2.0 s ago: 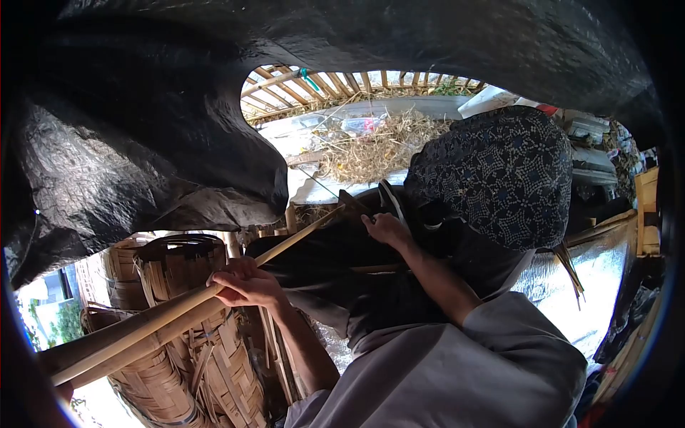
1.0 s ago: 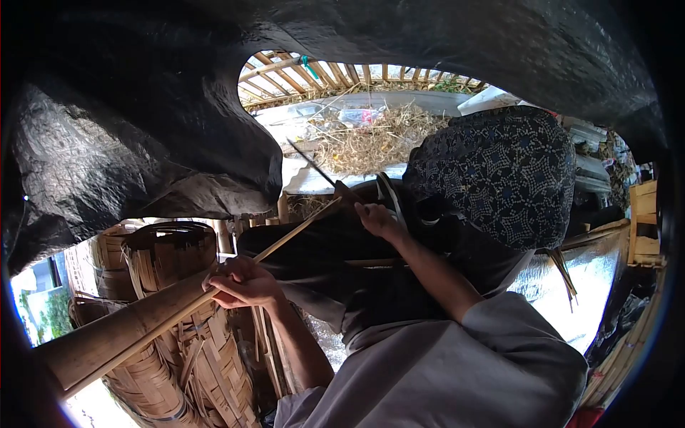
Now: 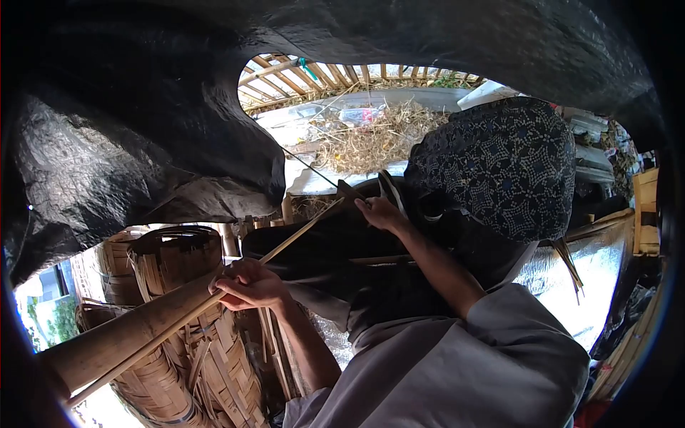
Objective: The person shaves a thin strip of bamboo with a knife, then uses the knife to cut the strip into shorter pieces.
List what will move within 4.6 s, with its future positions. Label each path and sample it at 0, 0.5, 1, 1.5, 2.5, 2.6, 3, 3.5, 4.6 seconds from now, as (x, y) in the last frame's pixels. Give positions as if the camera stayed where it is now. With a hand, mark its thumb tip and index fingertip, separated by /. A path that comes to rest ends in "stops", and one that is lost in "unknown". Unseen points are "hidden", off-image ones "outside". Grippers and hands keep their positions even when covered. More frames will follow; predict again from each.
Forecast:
long flat bamboo strip: (263, 259) (266, 258) (263, 255) (257, 254) (255, 262) (255, 262) (257, 263) (264, 254) (222, 276)
large knife with metal handle: (331, 183) (345, 192) (348, 195) (341, 203) (330, 183) (328, 176) (345, 199) (368, 162) (354, 172)
left hand: (214, 281)/(232, 282) (219, 273)/(236, 274) (211, 270)/(228, 272) (208, 264)/(225, 267) (208, 277)/(224, 277) (208, 277)/(223, 276) (208, 279)/(228, 281) (219, 261)/(234, 269) (214, 260)/(246, 254)
right hand: (356, 203)/(366, 213) (370, 212)/(379, 216) (369, 214)/(379, 218) (364, 218)/(372, 223) (352, 204)/(362, 212) (348, 207)/(356, 210) (367, 213)/(380, 220) (377, 179)/(384, 202) (371, 191)/(382, 211)

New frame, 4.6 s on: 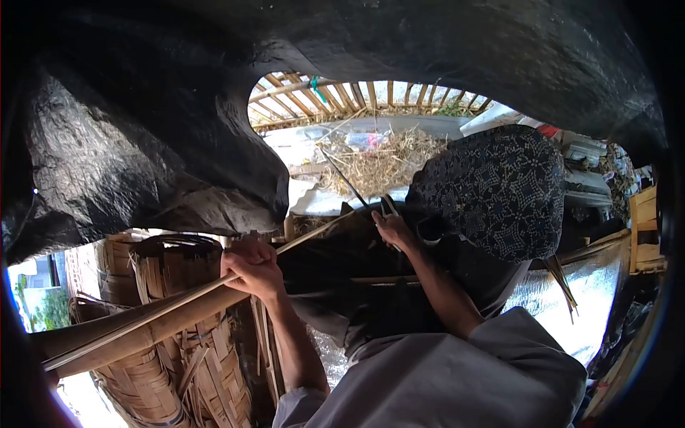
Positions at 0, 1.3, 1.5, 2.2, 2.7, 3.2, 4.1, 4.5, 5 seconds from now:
long flat bamboo strip: (229, 278) (215, 276) (217, 280) (211, 281) (209, 278) (208, 276) (203, 268) (213, 270) (215, 274)
large knife with metal handle: (356, 194) (351, 214) (340, 207) (334, 194) (355, 214) (350, 219) (357, 192) (343, 196) (349, 214)
left hand: (224, 262)/(252, 260) (219, 250)/(233, 260) (218, 253)/(233, 262) (210, 253)/(228, 262) (206, 253)/(230, 261) (205, 250)/(228, 259) (203, 238)/(226, 252) (211, 250)/(235, 258) (207, 258)/(231, 259)
right hand: (372, 213)/(381, 233) (370, 233)/(382, 238) (362, 226)/(370, 230) (353, 230)/(361, 227) (374, 234)/(384, 240) (369, 239)/(380, 244) (371, 213)/(380, 234) (362, 220)/(370, 229) (369, 232)/(382, 240)

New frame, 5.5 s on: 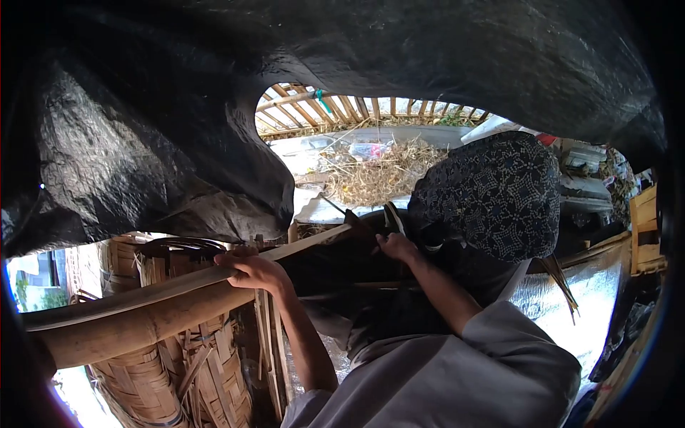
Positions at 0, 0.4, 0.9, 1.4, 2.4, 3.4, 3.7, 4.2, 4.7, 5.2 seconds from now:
large knife with metal handle: (356, 221) (338, 198) (355, 219) (360, 229) (359, 221) (337, 208) (360, 226) (341, 205) (351, 219) (357, 228)
right hand: (376, 236)/(388, 243) (356, 225)/(364, 227) (373, 234)/(384, 238) (376, 242)/(391, 244) (378, 234)/(390, 238) (357, 233)/(365, 232) (378, 237)/(387, 237) (362, 231)/(366, 232) (372, 234)/(383, 237) (377, 240)/(390, 241)

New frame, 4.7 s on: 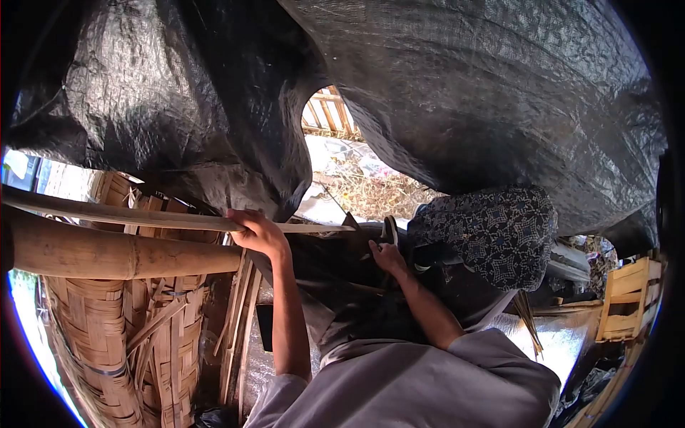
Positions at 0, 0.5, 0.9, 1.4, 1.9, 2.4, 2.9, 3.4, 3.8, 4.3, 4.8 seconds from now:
long flat bamboo strip: (229, 225) (227, 222) (240, 222) (232, 224) (231, 220) (214, 195) (236, 209) (254, 228) (238, 231) (233, 226) (228, 227)
large knife with metal handle: (354, 224) (357, 234) (354, 219) (369, 239) (371, 242) (384, 178) (393, 172) (359, 227) (354, 219) (351, 219) (369, 240)
left hand: (230, 210)/(252, 220) (228, 212)/(247, 223) (249, 208)/(266, 218) (234, 215)/(247, 217) (229, 211)/(246, 217) (214, 180)/(241, 192) (232, 194)/(257, 205) (267, 212)/(278, 215) (243, 216)/(257, 215) (234, 214)/(244, 210) (223, 214)/(244, 218)
right hand: (371, 243)/(379, 248) (373, 249)/(383, 255) (369, 238)/(378, 245) (382, 249)/(393, 254) (389, 254)/(400, 262) (399, 203)/(409, 227) (399, 196)/(404, 223) (377, 258)/(384, 252) (378, 257)/(381, 248) (375, 252)/(377, 244) (385, 264)/(392, 260)

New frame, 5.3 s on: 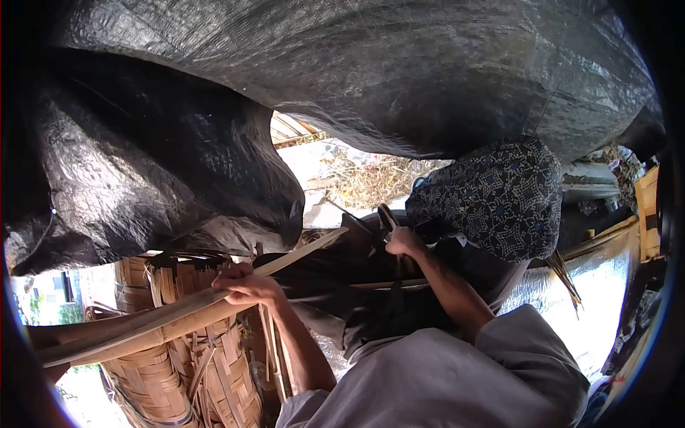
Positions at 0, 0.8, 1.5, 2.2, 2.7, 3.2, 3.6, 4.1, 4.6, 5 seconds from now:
long flat bamboo strip: (218, 293) (225, 279) (227, 274) (225, 280) (224, 279) (227, 280) (229, 271) (228, 281) (225, 255) (228, 268)
large knife with metal handle: (364, 226) (367, 238) (363, 237) (364, 239) (346, 221) (340, 219) (342, 221) (343, 225) (361, 225) (359, 160)
left hand: (214, 283)/(237, 279) (221, 268)/(241, 264) (226, 266)/(243, 262) (228, 267)/(238, 263) (219, 268)/(239, 273) (221, 267)/(236, 262) (226, 258)/(237, 256) (225, 268)/(246, 267) (232, 256)/(250, 259) (238, 266)/(265, 267)
right hand: (391, 245)/(397, 240) (387, 260)/(392, 252) (384, 264)/(386, 258) (385, 258)/(390, 253) (371, 249)/(374, 245) (362, 254)/(366, 249) (364, 257)/(368, 252) (368, 257)/(373, 252) (389, 247)/(395, 243) (373, 201)/(382, 200)

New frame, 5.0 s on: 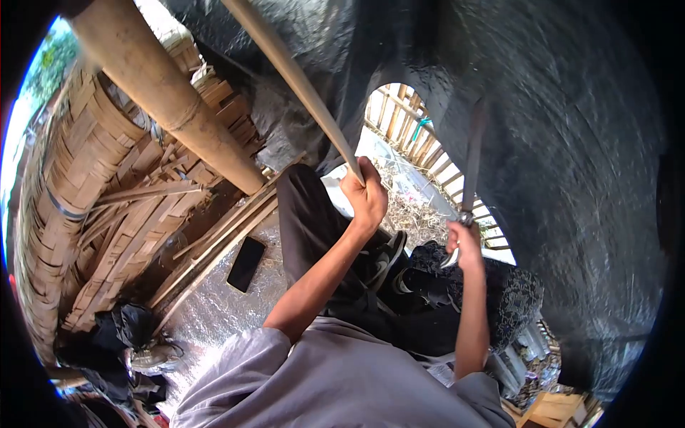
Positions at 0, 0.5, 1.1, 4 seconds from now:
long flat bamboo strip: (345, 148) (371, 244) (426, 214) (401, 134)
large knife with metal handle: (469, 193) (523, 199) (551, 195) (533, 167)
left hand: (363, 157)/(371, 181) (381, 231)/(393, 234) unknown
right hand: (449, 222)/(453, 227) (495, 218)/(498, 228) (536, 203)/(519, 203) (510, 169)/(509, 177)

